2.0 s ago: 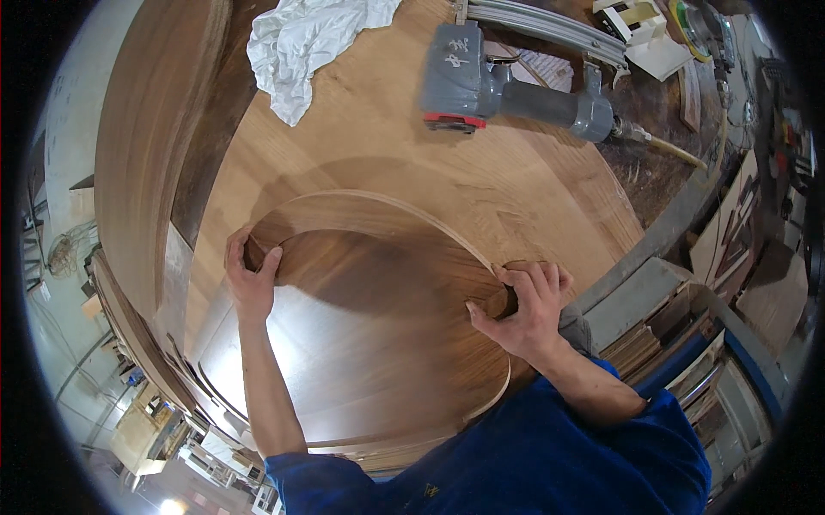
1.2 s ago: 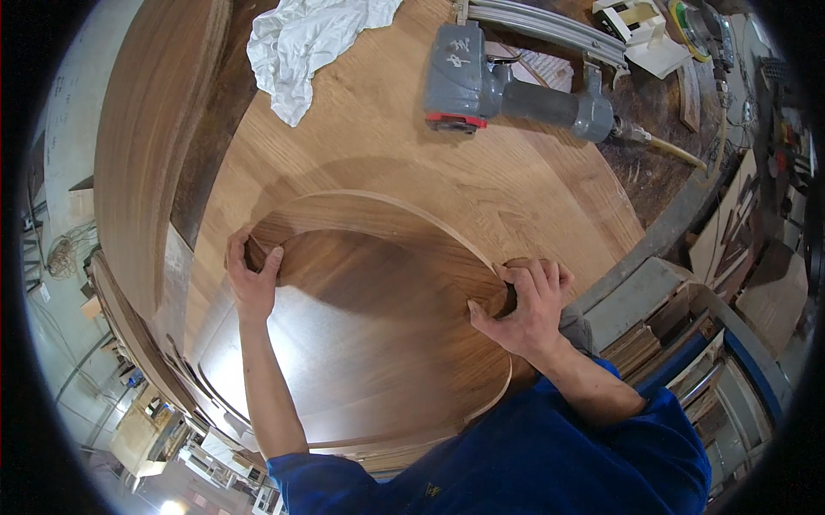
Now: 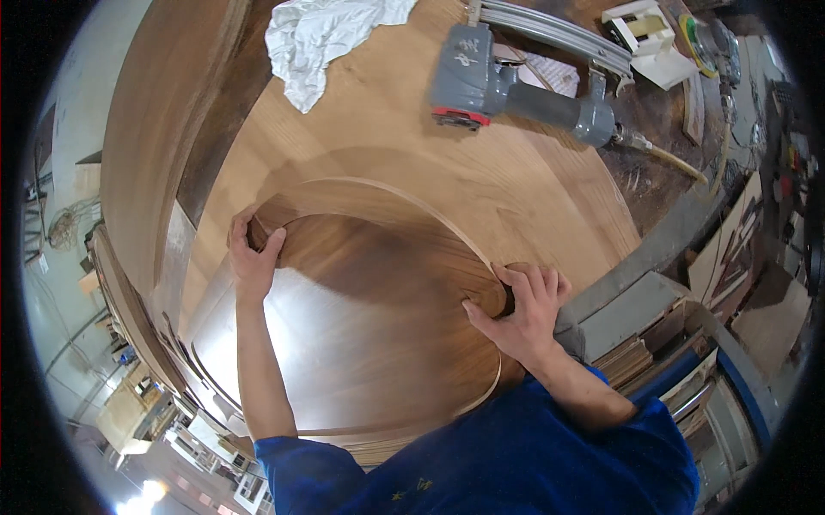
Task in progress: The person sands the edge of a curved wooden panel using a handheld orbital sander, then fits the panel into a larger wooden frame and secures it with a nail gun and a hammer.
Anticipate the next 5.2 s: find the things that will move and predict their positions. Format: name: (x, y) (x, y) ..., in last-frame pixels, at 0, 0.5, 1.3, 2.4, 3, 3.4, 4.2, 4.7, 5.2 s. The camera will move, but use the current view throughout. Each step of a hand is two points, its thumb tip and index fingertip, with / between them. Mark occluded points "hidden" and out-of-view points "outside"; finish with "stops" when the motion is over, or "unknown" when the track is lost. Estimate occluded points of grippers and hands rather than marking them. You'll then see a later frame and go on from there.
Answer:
grey pneumatic nail gun: (513, 90) (513, 90) (513, 90) (513, 67) (505, 67) (574, 193) (534, 250) (521, 228) (525, 256)
curved wooden trim strip: (393, 210) (390, 208) (359, 201) stops
left hand: (279, 230)/(257, 207) (288, 225)/(261, 205) (464, 322)/(419, 310) (481, 265)/(450, 276) (485, 262)/(447, 273) (489, 261)/(447, 275) stops
right hand: (474, 301)/(498, 271) (479, 298)/(502, 260) (484, 196)/(466, 185) (497, 120)/(455, 40) (494, 95)/(441, 33) (560, 233)/(514, 193) (531, 280)/(504, 251) (519, 263)/(508, 230) (522, 279)/(520, 259)

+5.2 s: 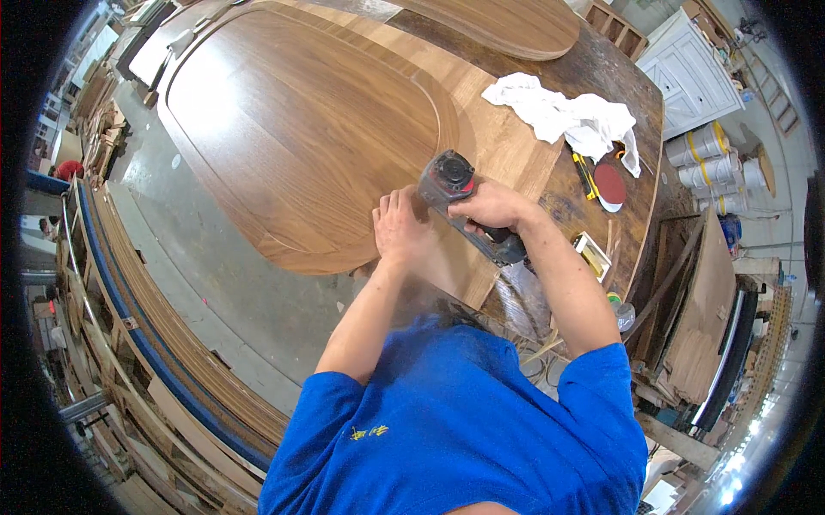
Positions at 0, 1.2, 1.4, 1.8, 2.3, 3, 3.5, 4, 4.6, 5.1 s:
grey pneumatic nail gun: (467, 206) (518, 211) (514, 206) (515, 209) (516, 208) (517, 201) stops
curved wooden trim strip: (449, 121) (449, 121) (449, 121) (449, 121) (449, 121) (449, 124) (447, 123) (444, 128) (425, 135) (434, 130)
left hand: (430, 214)/(411, 188) (428, 201)/(412, 177) (444, 173)/(420, 149) (439, 176)/(421, 155) (447, 175)/(425, 153) (412, 92)/(426, 67) (410, 93)/(422, 78) (407, 91)/(421, 76) (394, 85)/(412, 71) (400, 89)/(416, 75)
right hand: (451, 211)/(457, 211) (496, 211)/(518, 178) (495, 209)/(516, 178) (493, 214)/(515, 183) (496, 214)/(518, 182) (430, 169)/(459, 157) (435, 176)/(461, 176) (430, 175)/(461, 177) (415, 181)/(446, 179) (423, 170)/(454, 172)

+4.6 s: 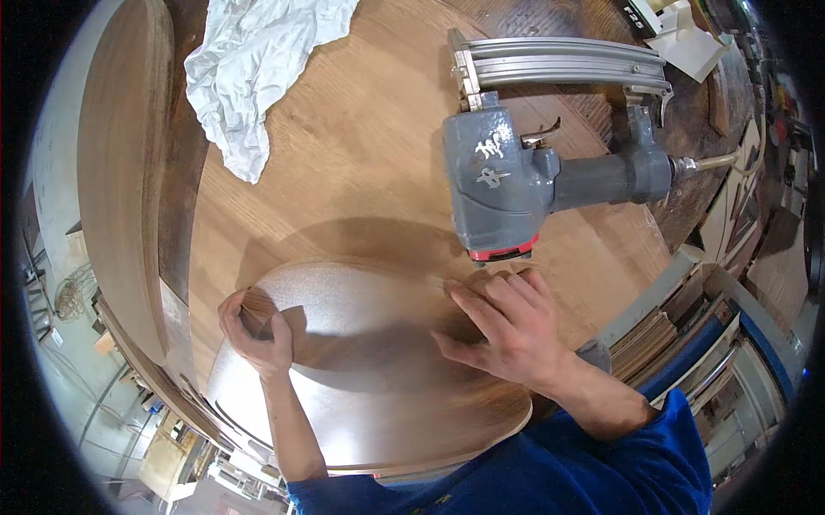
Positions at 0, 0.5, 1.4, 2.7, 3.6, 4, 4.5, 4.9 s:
curved wooden trim strip: (355, 286) (347, 272) (349, 273) (336, 247) (394, 266) (395, 273) (390, 274) (387, 272)
left hand: (273, 315)/(244, 294) (279, 308)/(249, 289) (283, 308)/(249, 289) (288, 303)/(256, 282) (277, 290)/(244, 278) (271, 291)/(239, 281) (274, 292)/(243, 284) (279, 293)/(245, 282)
right hand: (452, 330)/(456, 289) (432, 316)/(442, 272) (428, 314)/(434, 271) (453, 289)/(450, 249) (506, 355)/(527, 317) (495, 345)/(518, 320) stops

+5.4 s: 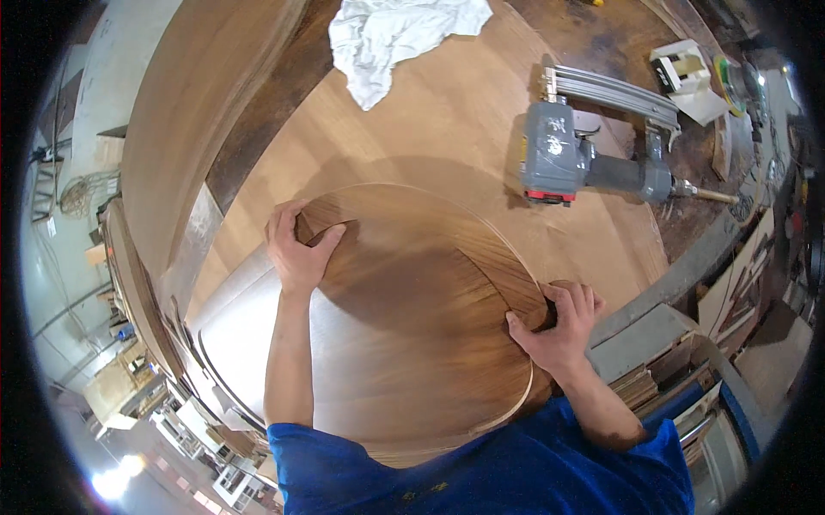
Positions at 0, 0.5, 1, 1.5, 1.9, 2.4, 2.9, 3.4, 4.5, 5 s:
left hand: (329, 225)/(304, 204) (332, 225)/(305, 202) (323, 220)/(292, 193) (405, 257)/(359, 238) (541, 325)/(511, 304) (553, 332)/(525, 301) (549, 331)/(525, 303) (546, 323)/(523, 299) (416, 264)/(403, 210) (421, 245)/(427, 207)
right hand: (514, 315)/(542, 292) (516, 314)/(544, 292) (514, 316)/(540, 290) (574, 258)/(574, 255) (577, 244)/(576, 237) (592, 230)/(594, 225) (591, 229)/(591, 228) (578, 238)/(580, 232) (564, 271)/(561, 268) (559, 273)/(559, 270)

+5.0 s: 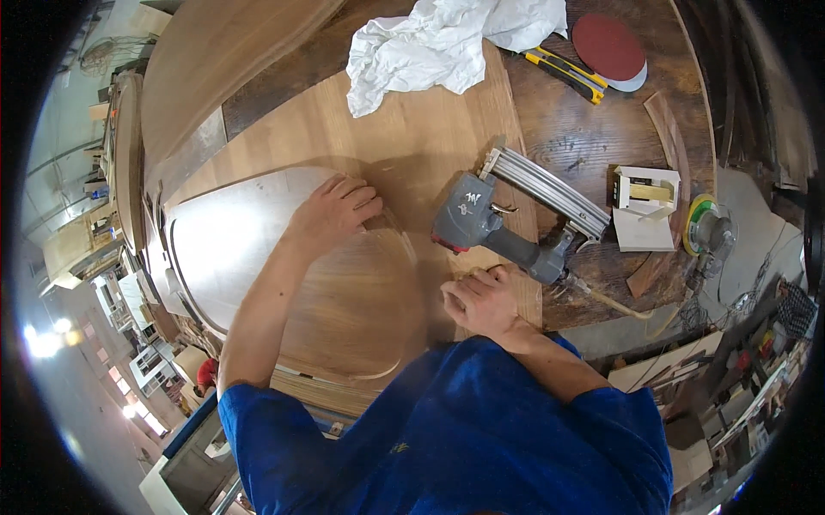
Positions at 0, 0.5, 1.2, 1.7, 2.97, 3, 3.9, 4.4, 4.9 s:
curved wooden trim strip: (393, 216) (393, 216) (393, 216) (393, 216) (351, 190) (353, 188) (343, 191) (341, 191) (325, 176)
left hand: (361, 226)/(375, 202) (361, 228)/(377, 203) (366, 227)/(377, 198) (370, 228)/(385, 194) (304, 188)/(298, 160) (306, 186)/(301, 159) (317, 203)/(295, 173) stops
right hand: (451, 292)/(449, 289) (453, 293)/(451, 291) (452, 287)/(451, 285) (454, 282)/(452, 284) (406, 263)/(416, 222) (404, 262)/(415, 216) (391, 269)/(403, 225) (396, 276)/(409, 230) (341, 213)/(336, 169)

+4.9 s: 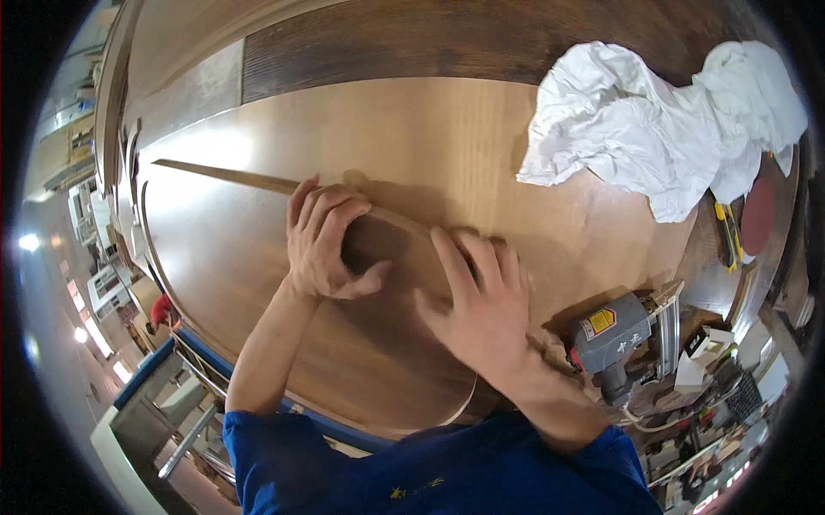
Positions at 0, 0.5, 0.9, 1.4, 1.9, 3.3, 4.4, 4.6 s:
curved wooden trim strip: (432, 252) (405, 262) (412, 275) (439, 304) (462, 317) (494, 345) (471, 306) (460, 287)
left hand: (389, 258)/(363, 203) (393, 259)/(372, 206) (402, 273)/(388, 223) (407, 284)/(386, 229) (395, 264)/(370, 203) (385, 247)/(370, 207) (377, 252)/(381, 229) (372, 262)/(378, 238)
right hand: (426, 293)/(440, 232) (424, 279)/(424, 227) (435, 294)/(432, 246) (430, 307)/(436, 258) (413, 288)/(419, 239) (470, 383)/(512, 369) (433, 291)/(443, 254) (428, 299)/(435, 260)

